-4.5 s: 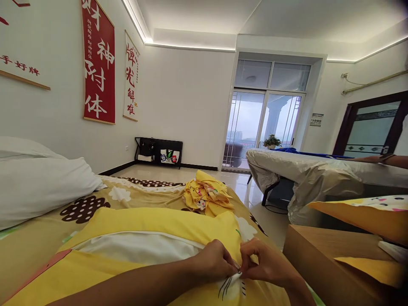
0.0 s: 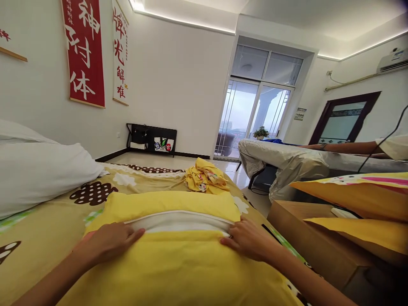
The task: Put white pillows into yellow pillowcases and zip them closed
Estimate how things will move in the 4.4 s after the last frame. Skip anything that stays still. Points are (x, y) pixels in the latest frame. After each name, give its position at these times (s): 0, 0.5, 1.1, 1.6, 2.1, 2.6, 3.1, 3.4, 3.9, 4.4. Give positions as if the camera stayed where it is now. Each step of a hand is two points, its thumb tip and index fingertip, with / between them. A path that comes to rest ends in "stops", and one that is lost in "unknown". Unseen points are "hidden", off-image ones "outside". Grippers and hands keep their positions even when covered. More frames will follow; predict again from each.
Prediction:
white pillow in yellow bunny pillowcase: (178, 255) (167, 249) (166, 235) (170, 235) (170, 236) (172, 237) (171, 239) (171, 238) (173, 237) (180, 244)
left hand: (146, 229)/(131, 248) (223, 226)/(236, 235) (238, 237)/(245, 242) (240, 238)/(247, 246) (239, 241)/(243, 246) (243, 238)/(244, 242) (241, 244)/(245, 247) (243, 247)/(244, 247) (241, 229)/(239, 235) (238, 214)/(235, 213)
right hand: (219, 238)/(233, 243) (247, 238)/(241, 240) (252, 252)/(238, 242) (236, 228)/(248, 241) (241, 238)/(246, 243) (242, 233)/(245, 243) (241, 236)/(245, 245) (239, 237)/(244, 247) (243, 228)/(244, 237) (244, 223)/(239, 216)

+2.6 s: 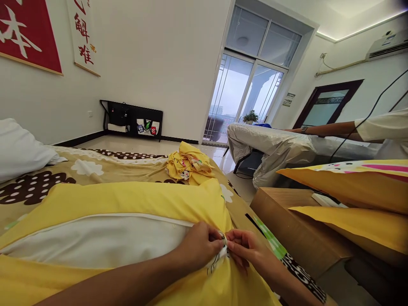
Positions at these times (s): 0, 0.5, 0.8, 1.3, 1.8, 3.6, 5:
white pillow in yellow bunny pillowcase: (124, 253) (125, 255) (125, 255) (127, 253) (136, 264) (101, 269) (112, 256)
left hand: (224, 245)/(224, 250) (221, 255)/(225, 257) (223, 259)/(224, 257) (223, 231)/(220, 237) (220, 213)/(217, 211) outside outside/(7, 228)
right hand: (223, 241)/(226, 249) (222, 244)/(226, 253) (219, 247)/(225, 255) (225, 235)/(225, 242) (227, 228)/(220, 216) (200, 202)/(199, 200) (71, 240)/(63, 242)

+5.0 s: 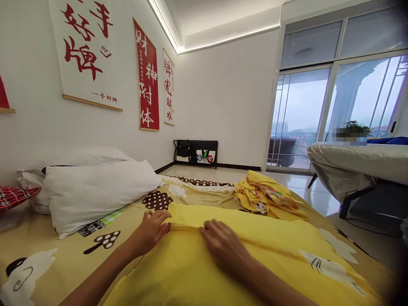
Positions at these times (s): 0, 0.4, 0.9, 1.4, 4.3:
white pillow in yellow bunny pillowcase: (233, 263) (233, 267) (245, 275) (243, 289) hidden
left hand: (167, 225)/(173, 222) (181, 231)/(175, 234) (179, 223)/(178, 224) (220, 224)/(215, 216) unknown
right hand: (208, 240)/(203, 239) (313, 262)/(307, 259) (365, 272)/(361, 275) (264, 239)/(261, 228) unknown

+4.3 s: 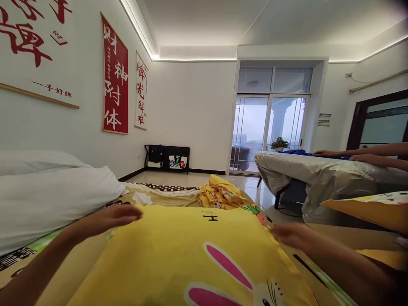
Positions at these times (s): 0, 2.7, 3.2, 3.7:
white pillow in yellow bunny pillowcase: hidden (196, 251) (192, 248) (191, 235)

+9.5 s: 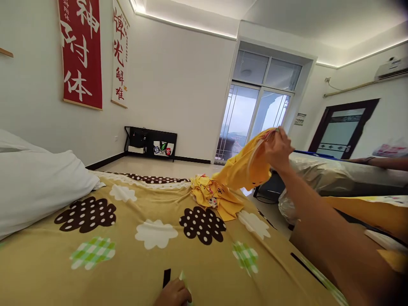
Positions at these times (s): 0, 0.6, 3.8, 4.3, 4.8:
yellow pillowcase with bunny and carrot print: (249, 166) (258, 228) (257, 207) (224, 222) (203, 231)
left hand: (184, 294)/(189, 302) (181, 295)/(175, 243) (6, 71)/(27, 67) unknown
right hand: (268, 143)/(272, 131) (237, 111)/(242, 83) outside unknown

